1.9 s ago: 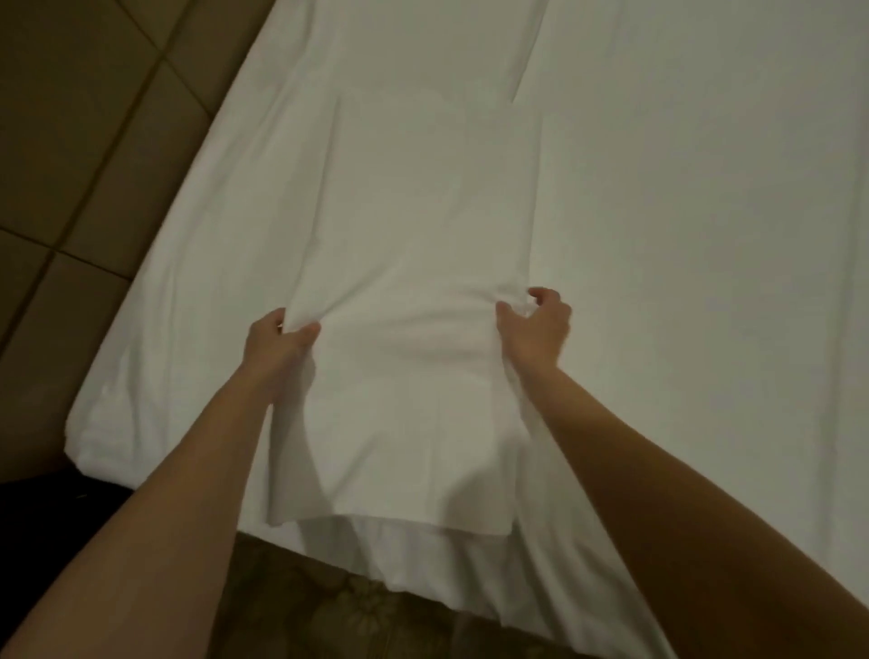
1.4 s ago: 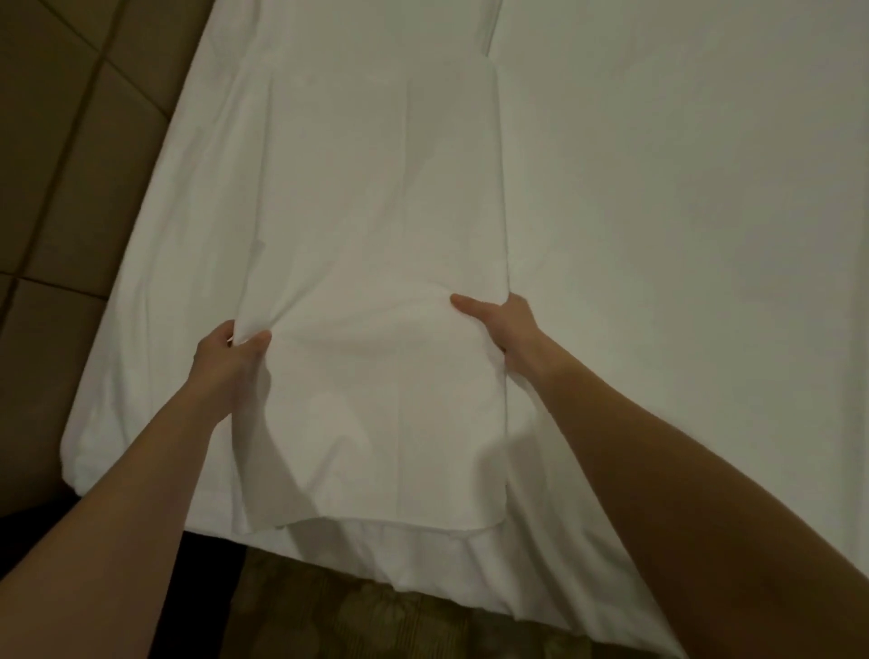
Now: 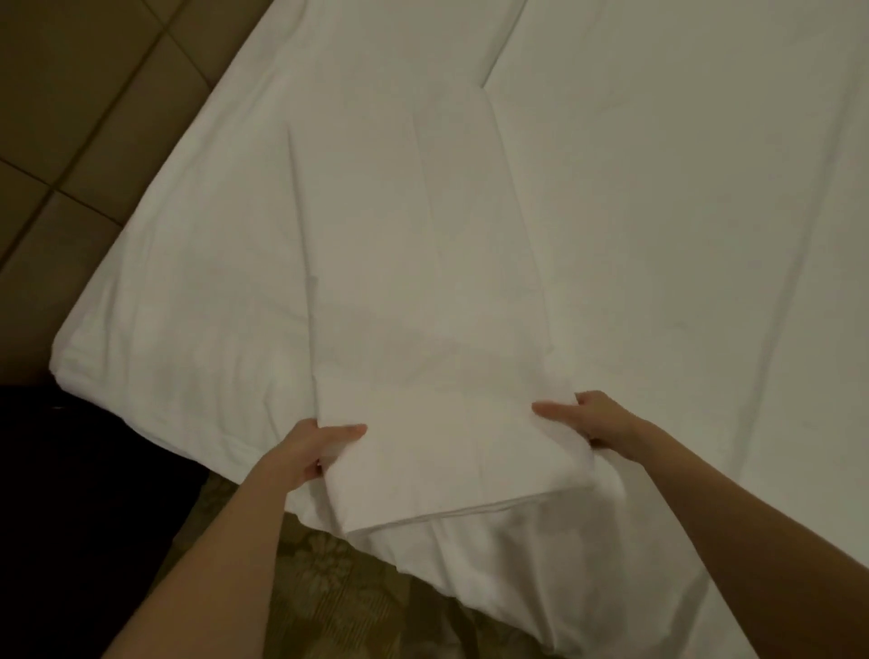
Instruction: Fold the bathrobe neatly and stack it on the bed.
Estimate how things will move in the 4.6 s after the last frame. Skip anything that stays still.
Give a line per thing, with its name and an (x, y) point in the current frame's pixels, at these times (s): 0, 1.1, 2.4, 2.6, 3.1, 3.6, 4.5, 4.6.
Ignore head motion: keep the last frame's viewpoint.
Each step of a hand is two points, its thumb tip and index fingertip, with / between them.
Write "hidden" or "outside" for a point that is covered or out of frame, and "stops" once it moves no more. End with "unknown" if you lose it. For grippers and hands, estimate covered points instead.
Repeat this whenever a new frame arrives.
folded white bathrobe: (428, 306) (423, 309) (447, 379) (448, 391) (439, 393) (445, 388) stops
left hand: (372, 423)/(359, 423) (328, 152)/(320, 167) (328, 438)/(336, 420) (349, 501)/(363, 484) (390, 424)/(367, 370) (426, 355)/(403, 315) (362, 354)/(330, 321) (362, 350)/(331, 317)
right hand: (531, 404)/(542, 412) (461, 127)/(473, 133) (568, 382)/(545, 370) (577, 445)/(552, 432) (503, 397)/(497, 348) (445, 346)/(453, 302) (474, 328)/(488, 287) (475, 326)/(490, 284)

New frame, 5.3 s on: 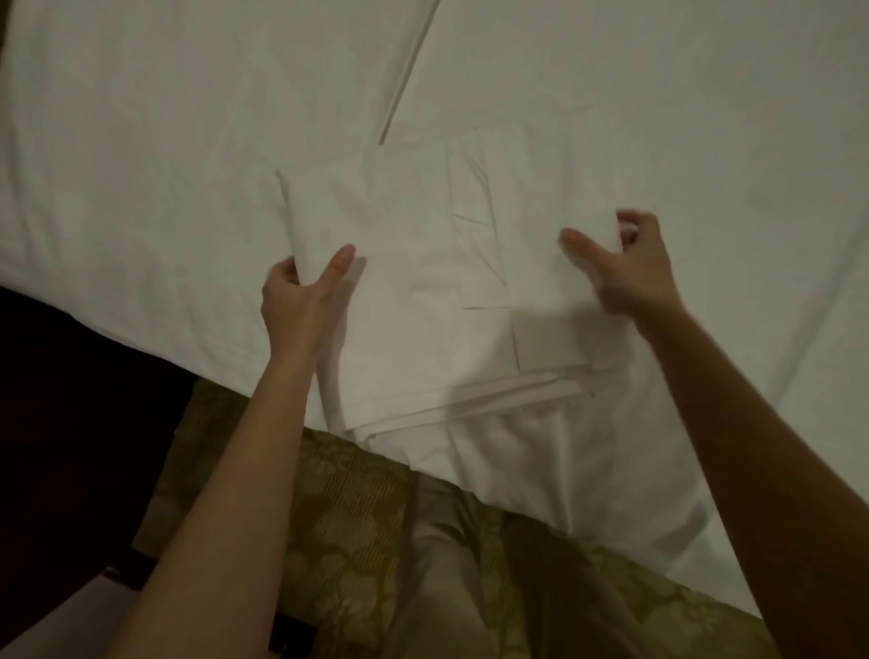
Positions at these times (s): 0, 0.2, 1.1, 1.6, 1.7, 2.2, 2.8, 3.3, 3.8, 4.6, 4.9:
left hand: (349, 246)/(313, 255) (374, 269)/(349, 273) unknown
right hand: (563, 226)/(614, 212) (561, 245)/(561, 250) unknown

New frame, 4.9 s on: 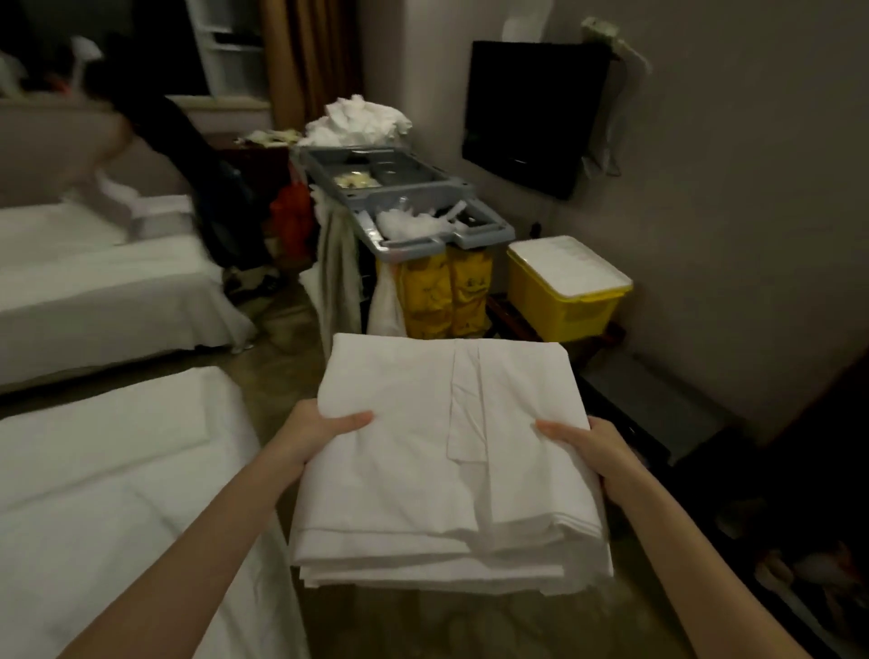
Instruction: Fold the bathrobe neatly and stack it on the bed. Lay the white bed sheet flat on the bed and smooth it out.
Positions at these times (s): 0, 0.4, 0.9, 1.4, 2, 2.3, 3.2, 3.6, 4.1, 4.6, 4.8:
folded white bathrobe: (451, 459) (351, 361) (232, 322) (151, 329) (103, 388) (133, 423) (122, 405) (122, 405) (122, 405) (122, 405) hidden
left hand: (375, 413)/(359, 404) (272, 348)/(253, 360) (160, 327)/(144, 343) (86, 318)/(63, 356) (45, 380)/(23, 410) (75, 426)/(55, 449) (20, 352)/(0, 370) (32, 342)/(24, 369) (3, 498)/(11, 540) outside outside
right hand: (534, 423)/(547, 422) (388, 317)/(398, 319) (261, 290)/(275, 297) (179, 305)/(192, 312) (142, 373)/(160, 378) (165, 401)/(191, 403) (93, 337)/(98, 341) outside (123, 481)/(102, 500) outside outside

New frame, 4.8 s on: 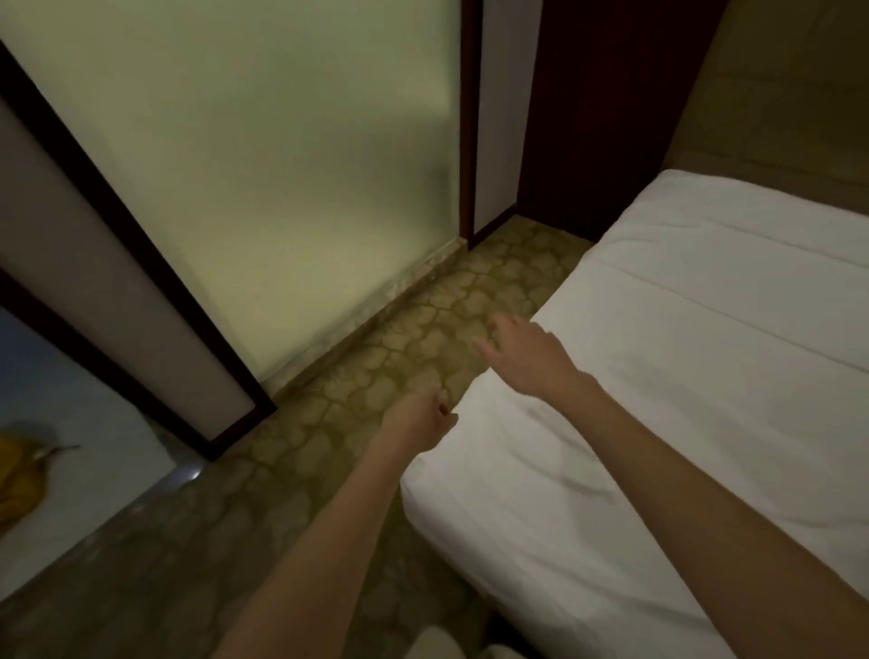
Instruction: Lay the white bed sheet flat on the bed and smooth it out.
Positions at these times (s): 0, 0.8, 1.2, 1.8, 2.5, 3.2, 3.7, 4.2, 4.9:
white bed sheet: (733, 394) (733, 394) (733, 394) (733, 394) (536, 405) (556, 383) (619, 429) (642, 441) (645, 430)
left hand: (450, 413)/(440, 424) (392, 358)/(389, 365) (408, 421)/(404, 427) (403, 447)/(408, 454) (409, 431)/(418, 444) (476, 395)/(476, 401) unknown
right hand: (473, 331)/(490, 335) (403, 402)/(417, 404) (415, 438)/(428, 431) (416, 445)/(422, 440) (417, 430)/(416, 435) (492, 390)/(490, 385) (478, 429)/(502, 402) (540, 428)/(541, 431) (560, 451)/(557, 452)

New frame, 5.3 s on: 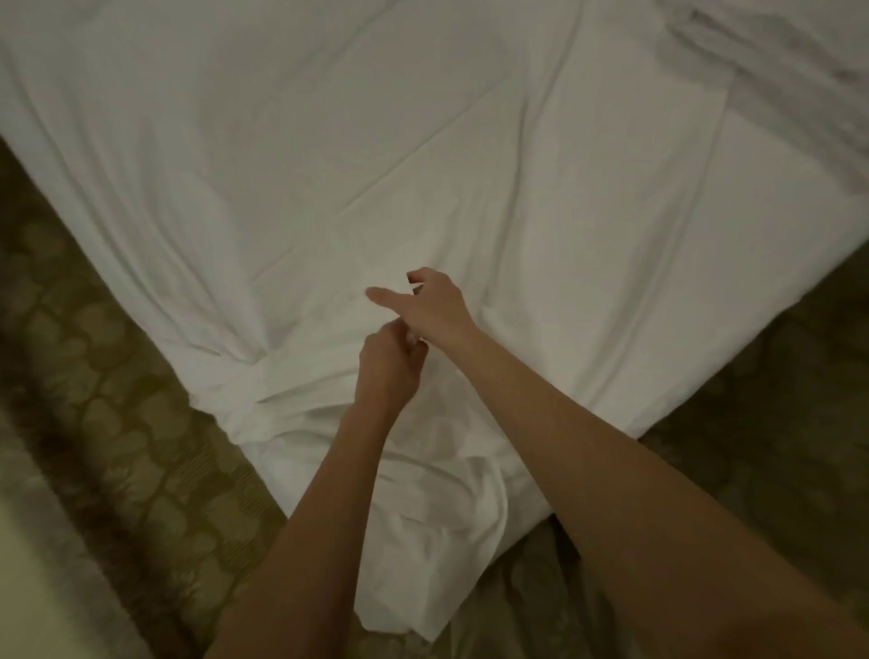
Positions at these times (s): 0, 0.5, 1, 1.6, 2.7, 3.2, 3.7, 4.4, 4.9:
white bed sheet: (394, 163) (467, 143) (572, 125) (533, 144) (575, 114) (544, 138) (522, 134) (524, 166) (500, 199)
left hand: (416, 335)/(416, 342) (600, 255)/(603, 243) (698, 355)/(692, 347) (620, 290)/(606, 321) (681, 266)/(697, 264) (642, 337)/(661, 330) (612, 362)/(616, 352) (687, 365)/(642, 342) (619, 372)/(601, 378)
right hand: (366, 289)/(402, 279) (600, 202)/(598, 236) (715, 288)/(700, 311) (655, 301)/(639, 316) (791, 298)/(794, 301) (801, 288)/(797, 295) (711, 355)/(709, 360) (662, 378)/(649, 377) (679, 387)/(659, 392)

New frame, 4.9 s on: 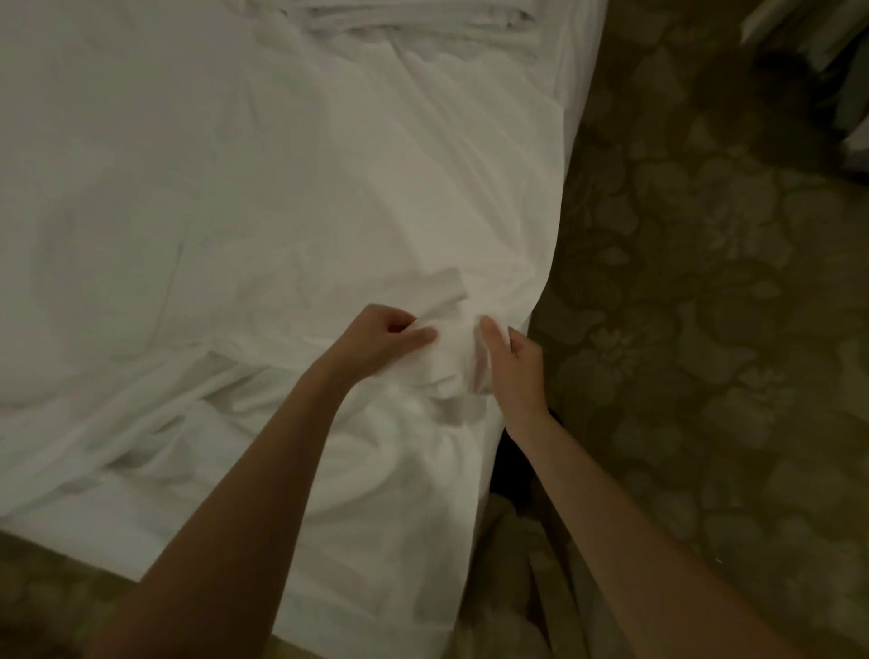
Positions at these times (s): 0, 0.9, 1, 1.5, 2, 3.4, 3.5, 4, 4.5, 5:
white bed sheet: (217, 272) (247, 261) (249, 267) (251, 280) (218, 283) (172, 357) (167, 371) (160, 406) (167, 319) (198, 262)
left hand: (433, 335)/(416, 351) (488, 279)/(480, 281) (490, 277)/(484, 276) (502, 288)/(489, 286) (421, 339)/(414, 299) outside/(296, 631) (297, 654)/(304, 639) outside (283, 380)/(278, 358) (287, 344)/(295, 343)
right hand: (480, 316)/(465, 332) (468, 365)/(469, 369) (459, 374)/(458, 381) (450, 419)/(453, 406) (435, 445)/(468, 408) outside outside outside/(435, 654) (393, 415)/(404, 397) (400, 325)/(405, 329)

